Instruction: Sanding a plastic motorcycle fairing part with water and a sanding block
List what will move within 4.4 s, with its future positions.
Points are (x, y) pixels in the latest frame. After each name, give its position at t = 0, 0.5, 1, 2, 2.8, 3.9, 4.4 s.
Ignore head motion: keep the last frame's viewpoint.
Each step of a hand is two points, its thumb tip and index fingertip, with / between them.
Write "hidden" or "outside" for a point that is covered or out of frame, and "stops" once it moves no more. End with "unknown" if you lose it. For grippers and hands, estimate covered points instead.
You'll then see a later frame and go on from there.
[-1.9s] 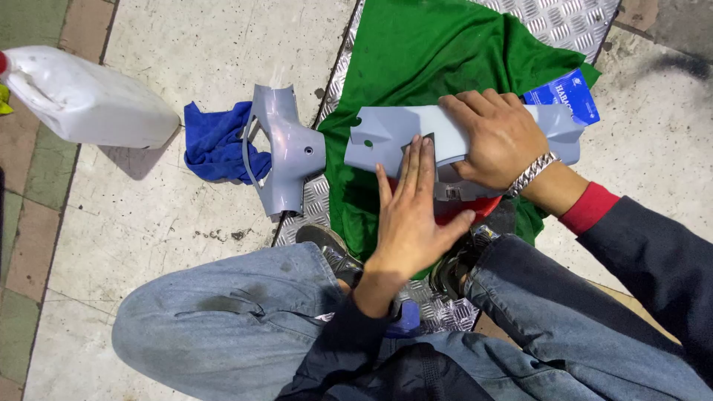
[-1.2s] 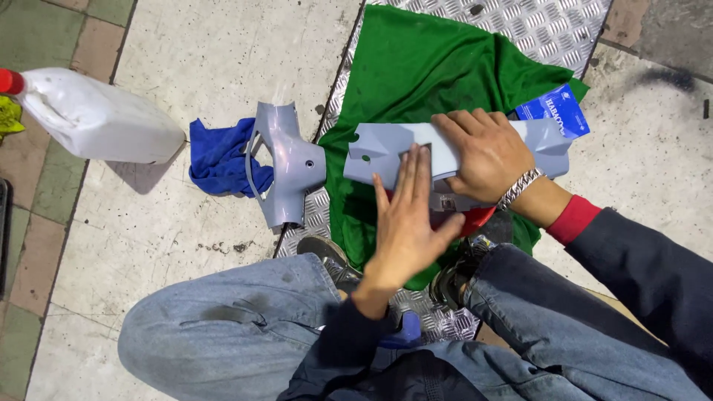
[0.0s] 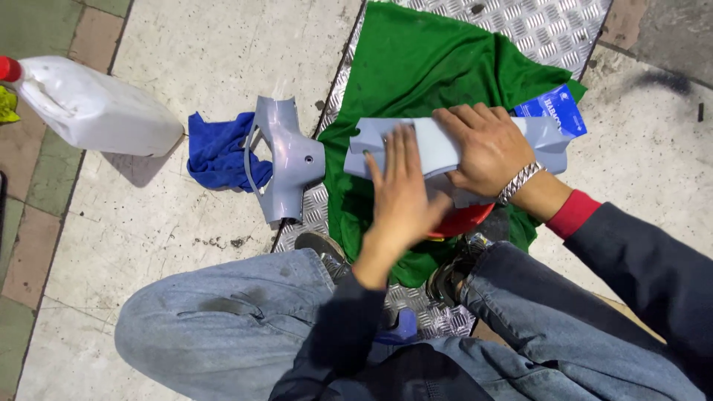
small dark sanding block: (401, 140) (413, 160) (398, 135) (397, 144) (420, 152) (423, 160) (397, 132)
left hand: (442, 197)/(409, 129) (462, 220)/(419, 151) (438, 193)/(407, 123) (439, 200)/(404, 136) (466, 219)/(428, 144) (466, 220)/(431, 151) (435, 189)/(407, 119)

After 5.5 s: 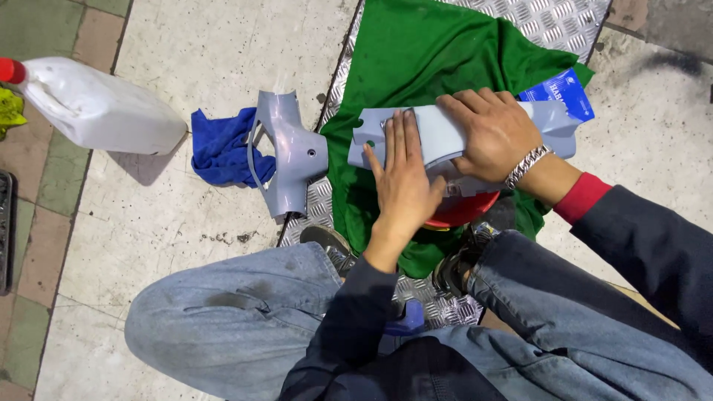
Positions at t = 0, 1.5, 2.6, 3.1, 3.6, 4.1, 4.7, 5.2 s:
small dark sanding block: (400, 126) (416, 145) (413, 135) (399, 128) (415, 148) (379, 126) (410, 142) (424, 143)
left hand: (440, 182)/(407, 115) (463, 206)/(423, 135) (459, 196)/(420, 124) (441, 185)/(406, 118) (464, 210)/(420, 139) (423, 194)/(388, 113) (488, 211)/(417, 134) (480, 202)/(432, 131)

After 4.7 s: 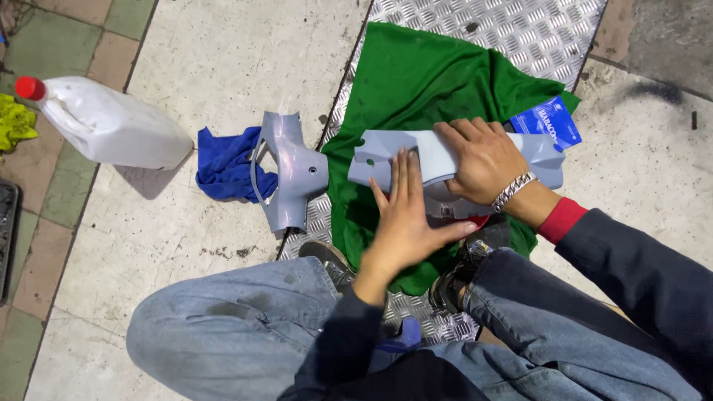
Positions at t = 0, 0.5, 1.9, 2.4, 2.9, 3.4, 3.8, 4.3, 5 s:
small dark sanding block: (405, 163) (419, 164) (407, 149) (422, 172) (403, 152) (411, 164) (403, 151) (421, 170) (401, 154)
left hand: (479, 229)/(412, 155) (472, 220)/(427, 153) (449, 201)/(414, 141) (473, 233)/(431, 166) (445, 203)/(410, 143) (460, 215)/(419, 153) (442, 206)/(411, 142) (470, 225)/(429, 161) (441, 211)/(407, 143)

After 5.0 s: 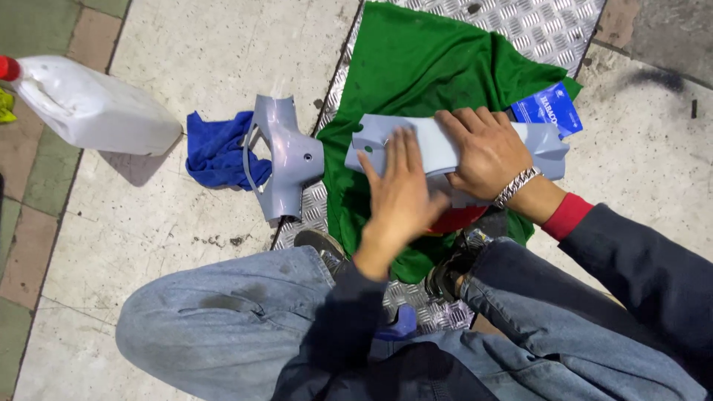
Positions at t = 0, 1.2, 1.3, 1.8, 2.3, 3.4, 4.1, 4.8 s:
small dark sanding block: (401, 143) (394, 126) (392, 120) (411, 137) (408, 140) (418, 158) (427, 159) (427, 153)
left hand: (441, 201)/(408, 131) (434, 125)/(395, 111) (427, 114)/(388, 104) (450, 143)/(409, 125) (442, 152)/(408, 129) (451, 179)/(421, 146) (475, 187)/(431, 145) (463, 176)/(429, 140)

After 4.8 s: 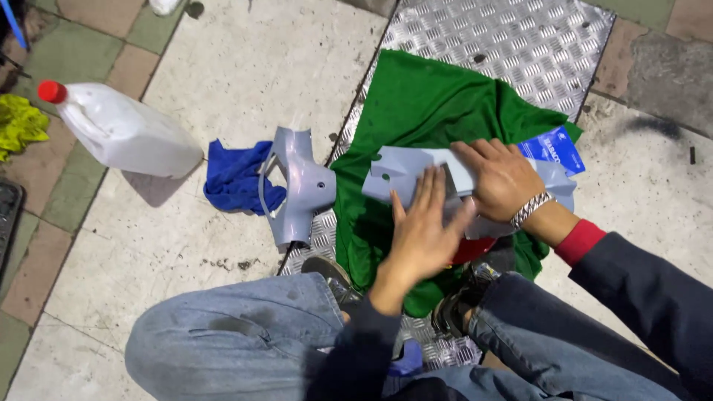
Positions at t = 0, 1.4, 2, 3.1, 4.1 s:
left hand: (475, 204)/(442, 171) (479, 201)/(454, 172) (476, 197)/(449, 171) (477, 201)/(460, 174) (461, 192)/(433, 161)

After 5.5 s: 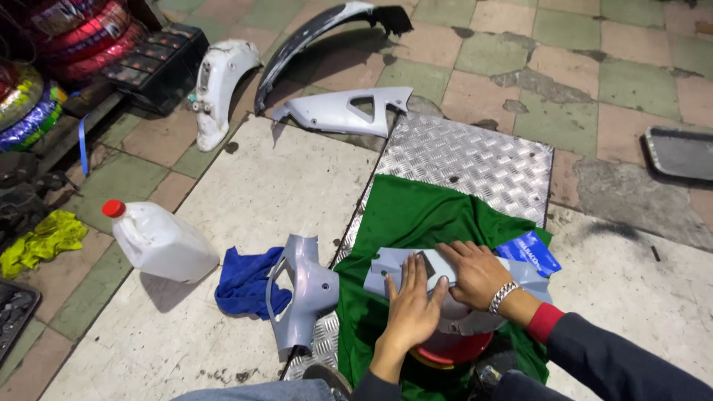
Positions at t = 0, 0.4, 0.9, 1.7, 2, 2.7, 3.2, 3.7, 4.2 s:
small dark sanding block: (421, 267) (423, 273) (433, 279) (434, 282) (440, 287) (439, 277) (436, 283) (424, 266) (439, 287)
left hand: (443, 280)/(418, 255) (445, 283)/(421, 261) (451, 291)/(434, 264) (462, 298)/(438, 268) (465, 301)/(443, 271) (459, 291)/(441, 263) (465, 297)/(436, 269) (447, 271)/(425, 255) (480, 313)/(444, 277)
right hand: (449, 286)/(438, 246) (451, 286)/(437, 246) (468, 294)/(447, 245) (464, 286)/(442, 248) (461, 282)/(442, 247) (455, 287)/(439, 248) (465, 287)/(441, 245) (460, 288)/(443, 246) (459, 289)/(444, 249)

